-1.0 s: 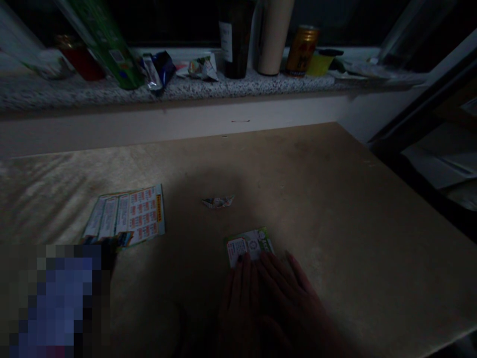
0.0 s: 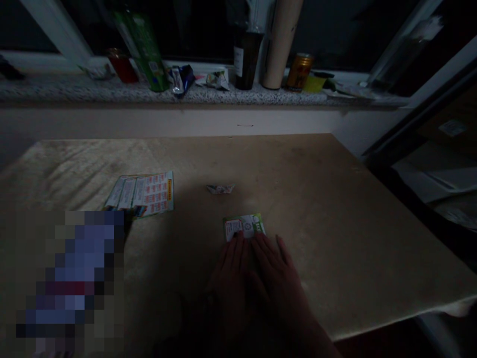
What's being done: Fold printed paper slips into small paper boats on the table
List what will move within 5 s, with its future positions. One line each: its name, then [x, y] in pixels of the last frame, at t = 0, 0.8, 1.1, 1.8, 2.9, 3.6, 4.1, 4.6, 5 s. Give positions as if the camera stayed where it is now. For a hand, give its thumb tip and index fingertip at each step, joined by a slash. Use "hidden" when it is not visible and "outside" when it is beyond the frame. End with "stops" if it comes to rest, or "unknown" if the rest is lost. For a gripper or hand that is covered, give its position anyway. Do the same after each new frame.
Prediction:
green and white printed paper slip: [245, 229] [245, 231] [241, 227] [237, 229] [235, 220] stops
left hand: [249, 280]/[249, 242] [246, 277]/[247, 242] [235, 247]/[238, 224] [238, 253]/[238, 228] [233, 251]/[241, 218] [239, 252]/[239, 221] stops
right hand: [250, 272]/[248, 243] [252, 274]/[248, 249] [248, 277]/[232, 257] [250, 245]/[239, 227] [241, 211]/[239, 215] [242, 210]/[243, 208] stops

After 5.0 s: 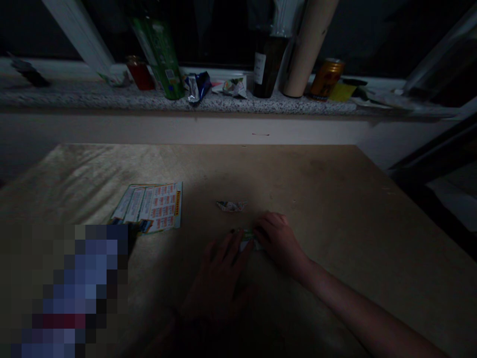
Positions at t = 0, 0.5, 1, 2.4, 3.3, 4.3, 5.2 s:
left hand: [253, 282]/[254, 244] [250, 277]/[254, 243] [251, 275]/[254, 240] [243, 288]/[246, 254] [247, 288]/[243, 253] [250, 293]/[243, 251] [254, 295]/[247, 251]
right hand: [255, 229]/[252, 229] [256, 228]/[252, 228] [257, 228]/[252, 229] [255, 292]/[253, 253] [254, 285]/[251, 252] [256, 281]/[249, 251] [269, 277]/[261, 251]

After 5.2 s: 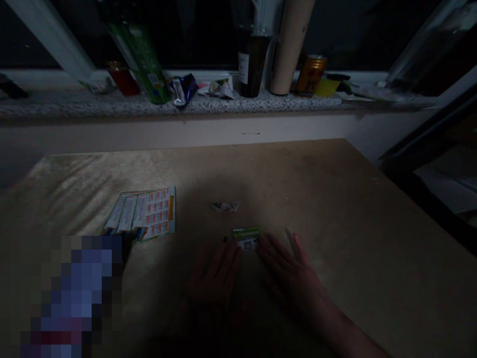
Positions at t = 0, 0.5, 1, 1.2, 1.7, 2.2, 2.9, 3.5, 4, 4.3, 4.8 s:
green and white printed paper slip: [247, 239] [246, 238] [248, 237] [248, 237] [248, 241] [240, 241] [235, 242] [244, 244] stops
left hand: [252, 292]/[243, 250] [261, 300]/[249, 248] [253, 288]/[243, 241] [252, 286]/[242, 239] [244, 276]/[242, 241] [239, 272]/[242, 244] [235, 273]/[240, 255] [242, 279]/[246, 246] [246, 285]/[247, 249] [249, 293]/[247, 252] [245, 286]/[243, 250]
right hand: [266, 274]/[256, 249] [260, 264]/[249, 246] [254, 287]/[244, 246] [256, 284]/[244, 246] [255, 253]/[241, 238] [252, 250]/[230, 229] [247, 250]/[233, 241] [254, 264]/[246, 260] [253, 289]/[248, 259] [251, 285]/[243, 252] [251, 278]/[242, 255]

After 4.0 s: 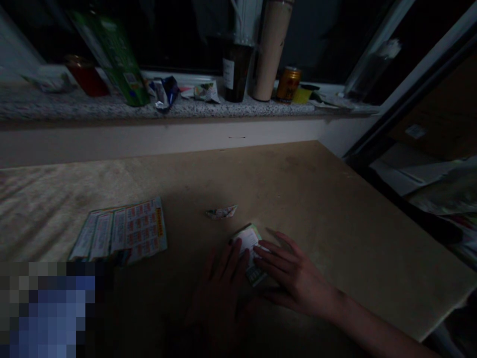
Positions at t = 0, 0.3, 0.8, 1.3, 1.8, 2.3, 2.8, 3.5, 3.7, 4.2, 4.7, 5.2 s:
green and white printed paper slip: [250, 254] [248, 252] [247, 253] [251, 250] [250, 247] [247, 247] [245, 246] [244, 246] [243, 247] [243, 247] [242, 249] [249, 248]
left hand: [255, 292]/[250, 254] [259, 300]/[251, 257] [254, 293]/[246, 256] [255, 299]/[253, 259] [256, 302]/[256, 260] [261, 308]/[256, 260] unknown
right hand: [264, 294]/[253, 264] [260, 290]/[247, 258] [260, 283]/[247, 261] [269, 274]/[254, 254] [260, 255]/[265, 248] [254, 239]/[260, 242] [254, 236]/[256, 237] [257, 235]/[255, 237] [259, 234]/[256, 237] [259, 233]/[256, 236] [258, 235]/[253, 235] [268, 303]/[258, 256]

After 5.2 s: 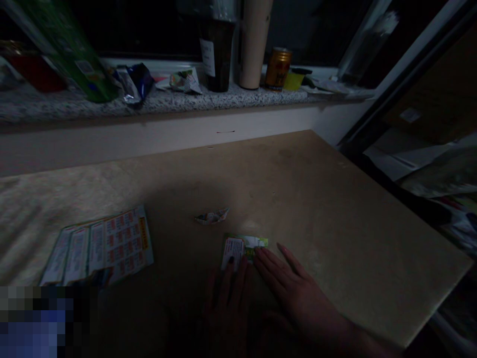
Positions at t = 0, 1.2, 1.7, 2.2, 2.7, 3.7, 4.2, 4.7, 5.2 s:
green and white printed paper slip: [244, 253] [245, 253] [245, 254] [244, 254] [243, 252] [242, 263] [249, 280] [249, 275] [241, 269]
left hand: [262, 320]/[252, 273] [253, 303]/[259, 274] [257, 307]/[262, 276] [260, 310]/[261, 276] [275, 330]/[260, 277] [254, 304]/[257, 279] [247, 301]/[248, 277] [247, 295]/[246, 265] [273, 324]/[259, 272]
right hand: [266, 310]/[254, 263] [262, 307]/[249, 267] [267, 279]/[256, 259] [269, 274]/[261, 251] [272, 271]/[261, 249] [265, 272]/[255, 265] [263, 260]/[268, 269] [257, 256]/[262, 260] [259, 265]/[250, 249]

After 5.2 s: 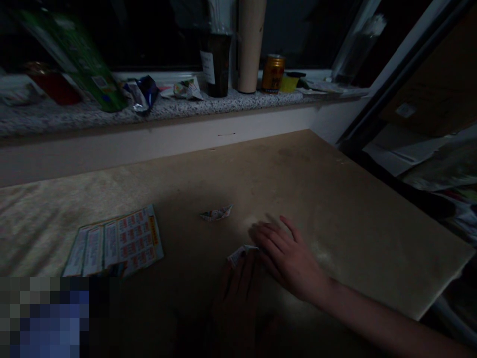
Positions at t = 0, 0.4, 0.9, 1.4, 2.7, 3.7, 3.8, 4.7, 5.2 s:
left hand: [277, 311]/[262, 263] [279, 317]/[265, 269] [277, 309]/[262, 260] [261, 295]/[255, 255] [254, 297]/[249, 255] [246, 289]/[239, 249] [246, 289]/[239, 249] [240, 296]/[241, 262] [250, 324]/[246, 280]
right hand: [262, 256]/[253, 242] [259, 302]/[242, 252] [272, 301]/[260, 254] [271, 300]/[260, 255] [266, 309]/[257, 262] [263, 328]/[239, 275] [262, 330]/[239, 275] [262, 319]/[238, 274] [266, 285]/[244, 256]

